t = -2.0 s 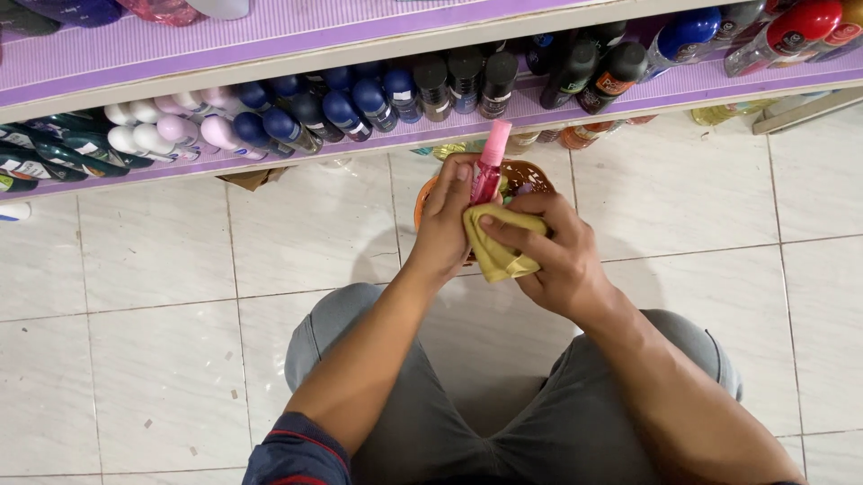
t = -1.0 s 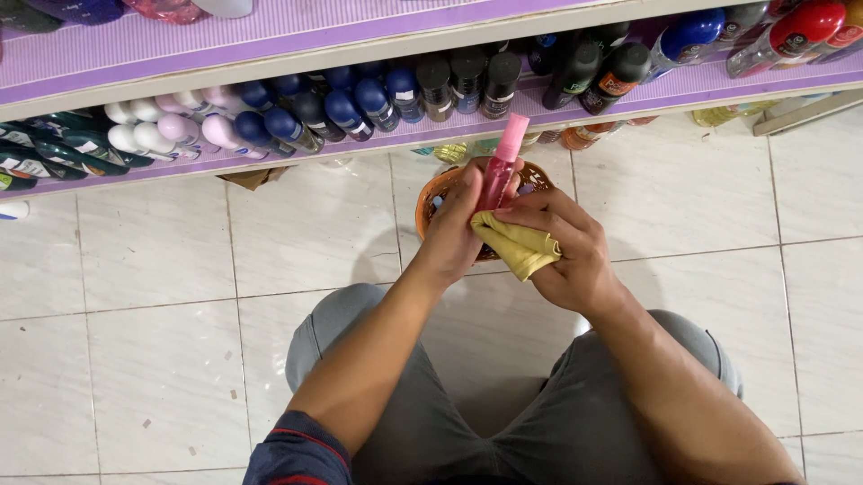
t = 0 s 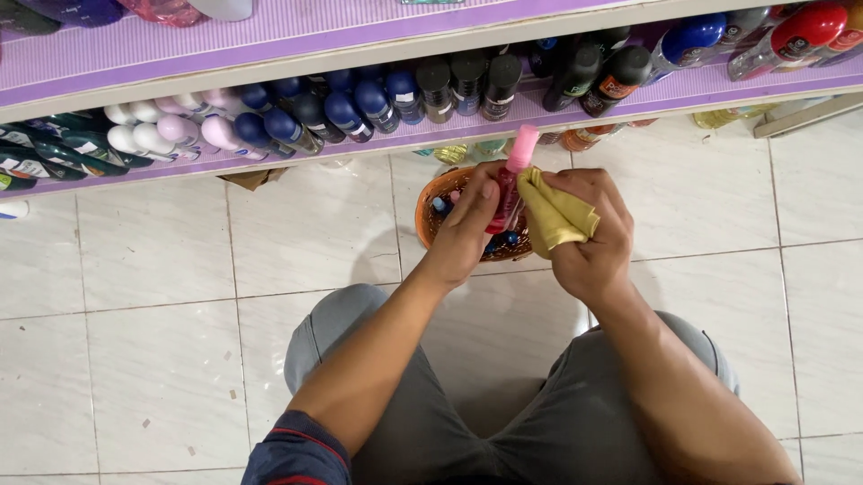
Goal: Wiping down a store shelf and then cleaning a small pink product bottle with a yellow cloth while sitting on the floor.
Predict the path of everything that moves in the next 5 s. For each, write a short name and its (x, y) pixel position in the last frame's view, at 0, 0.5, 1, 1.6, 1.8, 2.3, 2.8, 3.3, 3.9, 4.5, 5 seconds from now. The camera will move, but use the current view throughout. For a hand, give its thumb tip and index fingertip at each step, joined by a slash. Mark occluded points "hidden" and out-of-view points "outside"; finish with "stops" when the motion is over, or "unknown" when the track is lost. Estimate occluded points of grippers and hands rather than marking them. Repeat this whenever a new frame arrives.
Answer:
small pink spray bottle: (510, 181) (508, 181) (502, 176) (498, 183) (495, 186) (489, 175) (486, 175) (501, 184) (494, 179) stops
yellow cloth: (556, 213) (548, 216) (527, 230) (554, 206) (544, 211) (512, 234) (499, 248) (537, 217) (518, 239) (516, 239) (523, 234)
left hand: (488, 184)/(521, 170) (492, 184)/(519, 167) (479, 177)/(503, 167) (471, 174)/(508, 171) (466, 177)/(507, 175) (457, 167)/(496, 177) (456, 162)/(489, 179) (481, 168)/(511, 172) (464, 166)/(497, 169) (460, 172)/(510, 174) (460, 173)/(501, 165)
right hand: (531, 197)/(544, 185) (528, 203)/(538, 184) (508, 227)/(512, 202) (534, 193)/(539, 180) (529, 198)/(535, 181) (504, 230)/(503, 207) (491, 249)/(487, 224) (532, 206)/(529, 181) (504, 229)/(504, 215) (505, 227)/(503, 211) (501, 220)/(505, 205)

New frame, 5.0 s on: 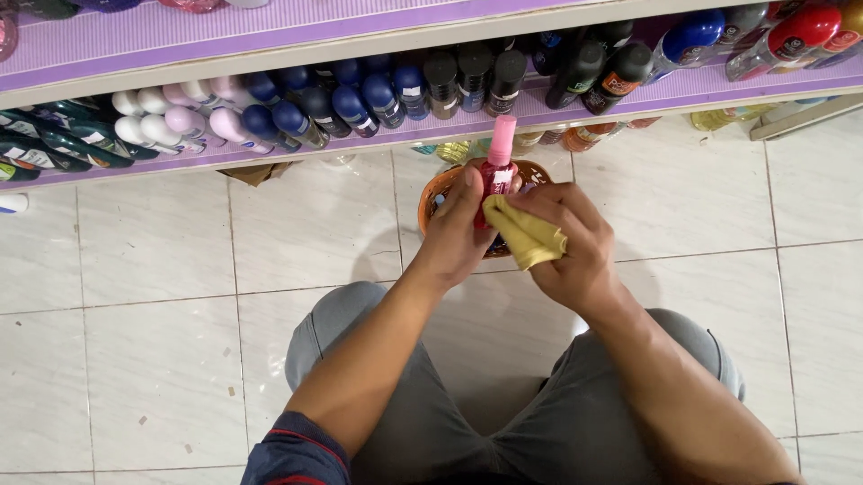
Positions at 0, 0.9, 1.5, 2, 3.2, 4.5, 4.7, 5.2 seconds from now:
small pink spray bottle: (498, 172) (505, 179) (494, 173) (497, 178) (478, 167) (492, 177) (486, 177) (502, 188)
yellow cloth: (527, 233) (554, 222) (572, 207) (549, 206) (496, 251) (521, 234) (508, 254) (559, 207)
left hand: (465, 172)/(505, 164) (493, 190)/(511, 173) (463, 166)/(500, 167) (470, 171)/(507, 168) (445, 165)/(488, 157) (464, 165)/(494, 173) (454, 163)/(489, 172) (476, 169)/(509, 167)
right hand: (505, 219)/(509, 204) (526, 204)/(532, 199) (544, 186)/(558, 177) (525, 196)/(528, 177) (492, 240)/(478, 224) (507, 226)/(504, 209) (503, 238)/(491, 227) (534, 193)/(537, 185)

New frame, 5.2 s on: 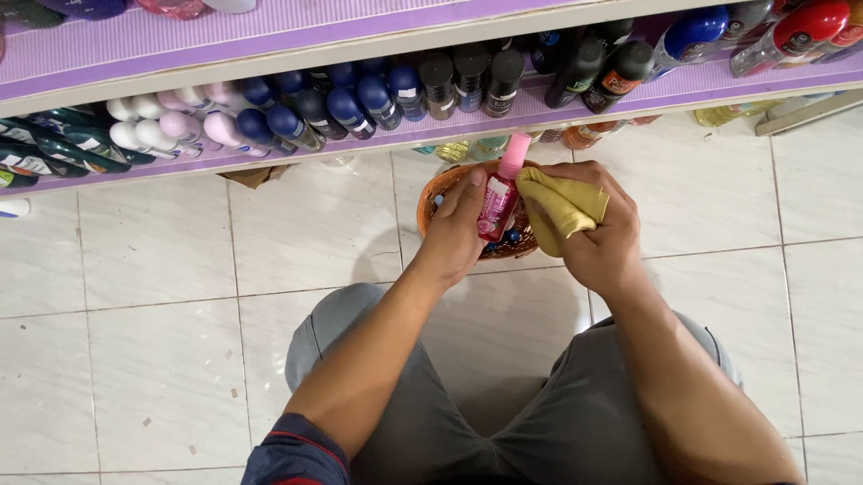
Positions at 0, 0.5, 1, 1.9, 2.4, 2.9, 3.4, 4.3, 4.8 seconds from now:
small pink spray bottle: (502, 189) (493, 183) (492, 184) (506, 173) (512, 175) (513, 174) (516, 180) (512, 168) (517, 174)
yellow cloth: (560, 207) (528, 230) (536, 234) (525, 244) (535, 241) (548, 225) (574, 201) (527, 238) (573, 198)
left hand: (476, 170)/(510, 168) (461, 165)/(498, 171) (467, 161)/(500, 172) (477, 170)/(516, 174) (490, 185)/(519, 202) (505, 192)/(531, 167) (505, 202)/(528, 177) (484, 183)/(514, 166) (497, 191)/(521, 174)
right hand: (534, 193)/(537, 185) (513, 222)/(510, 211) (511, 224)/(511, 221) (508, 230)/(507, 232) (510, 224)/(510, 227) (527, 212)/(523, 208) (546, 195)/(563, 171) (508, 221)/(512, 212) (549, 182)/(563, 170)

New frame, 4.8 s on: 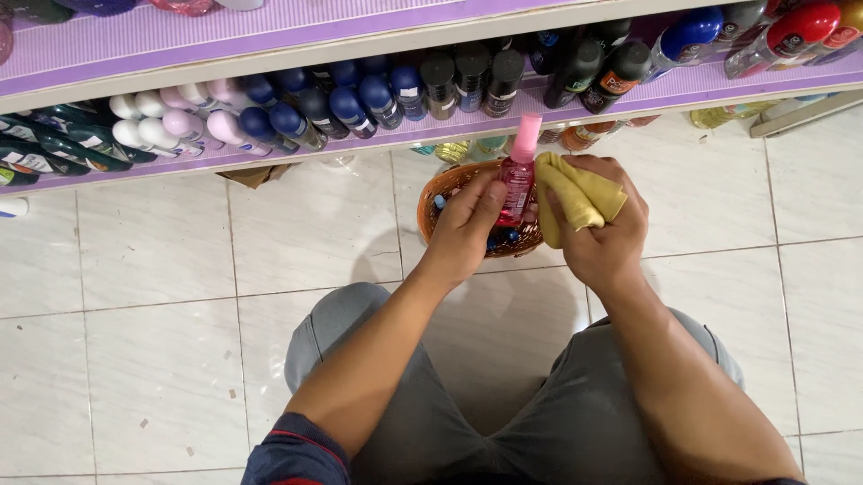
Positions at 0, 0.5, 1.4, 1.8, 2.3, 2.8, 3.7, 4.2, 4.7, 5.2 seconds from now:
small pink spray bottle: (518, 171) (496, 157) (474, 156) (474, 155) (475, 152) (481, 157) (529, 189) (514, 186) stops
yellow cloth: (574, 197) (527, 233) (531, 232) (536, 230) (550, 234) (547, 237) (591, 194) (563, 207) (558, 209) (554, 212)
left hand: (498, 189)/(522, 172) (476, 174)/(497, 162) (469, 170)/(487, 149) (470, 170)/(488, 151) (469, 168)/(483, 141) (474, 177)/(479, 135) (521, 217)/(533, 173) (500, 205)/(519, 171) stops
right hand: (551, 180)/(565, 168) (510, 222)/(512, 205) (512, 217)/(519, 206) (514, 214)/(522, 200) (521, 213)/(525, 212) (520, 221)/(528, 218) (554, 186)/(574, 166) (547, 190)/(548, 172) (562, 188)/(546, 175) (548, 197)/(535, 185)

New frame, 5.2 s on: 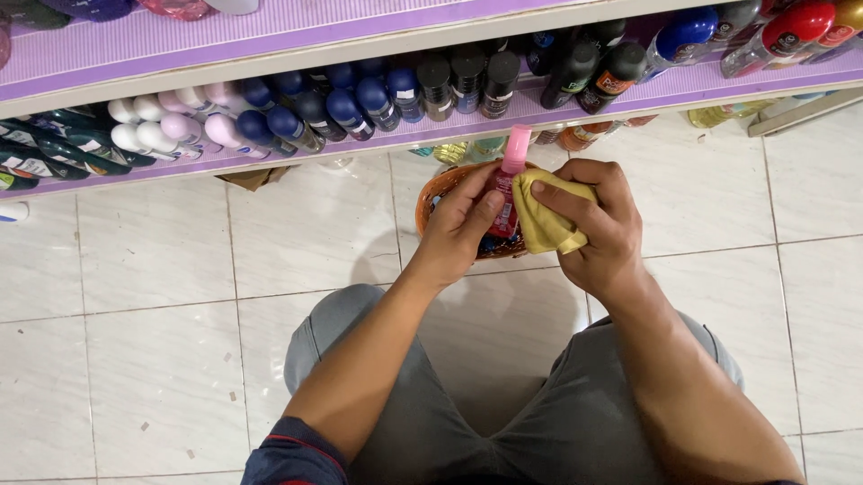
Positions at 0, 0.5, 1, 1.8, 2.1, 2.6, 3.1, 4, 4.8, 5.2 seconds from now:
small pink spray bottle: (508, 182) (503, 175) (502, 175) (501, 169) (494, 166) (499, 168) (500, 169) stops
yellow cloth: (550, 213) (523, 248) (541, 228) (544, 220) (530, 235) (541, 227) (547, 217) (537, 231) (531, 233) (544, 225)
left hand: (498, 201)/(512, 167) (482, 180)/(502, 150) (484, 184)/(504, 160) (474, 181)/(510, 159) (464, 184)/(500, 159) (473, 180)/(509, 159) (473, 181)/(507, 161) (470, 179)/(510, 162) (467, 174)/(508, 165) (483, 179)/(522, 164)
right hand: (544, 197)/(530, 185) (510, 236)/(502, 223) (517, 218)/(519, 208) (529, 205)/(527, 195) (508, 226)/(512, 218) (520, 214)/(525, 204) (527, 201)/(531, 188) (515, 219)/(519, 208) (510, 220)/(515, 210) (520, 208)/(523, 205)

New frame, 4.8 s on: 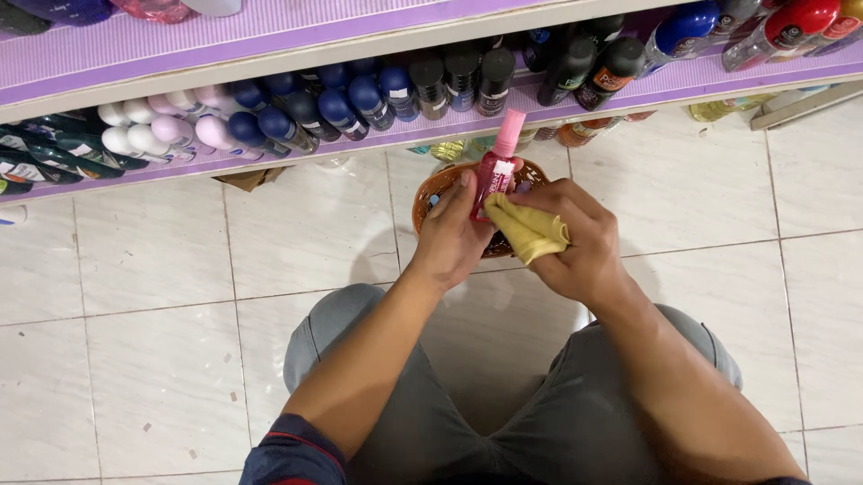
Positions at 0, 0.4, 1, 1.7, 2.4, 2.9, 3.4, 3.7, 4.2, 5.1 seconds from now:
small pink spray bottle: (496, 167) (501, 167) (491, 167) (491, 164) (503, 179) (478, 160) (466, 157) (463, 160) (459, 160) (504, 167)
yellow cloth: (529, 228) (541, 220) (537, 230) (543, 231) (549, 207) (525, 230) (550, 205) (538, 211) (522, 227) (553, 212)
left hand: (463, 169)/(505, 159) (480, 174)/(519, 158) (466, 173)/(503, 150) (479, 182)/(501, 152) (500, 193)/(511, 168) (471, 174)/(478, 151) (461, 169)/(465, 153) (459, 172)/(462, 161) (457, 169)/(456, 160) (487, 190)/(499, 158)
right hand: (507, 215)/(512, 205) (517, 202)/(520, 200) (512, 219)/(516, 213) (508, 220)/(514, 206) (535, 190)/(541, 169) (510, 217)/(506, 204) (530, 191)/(541, 172) (523, 195)/(530, 174) (516, 212)/(506, 198) (527, 194)/(534, 186)

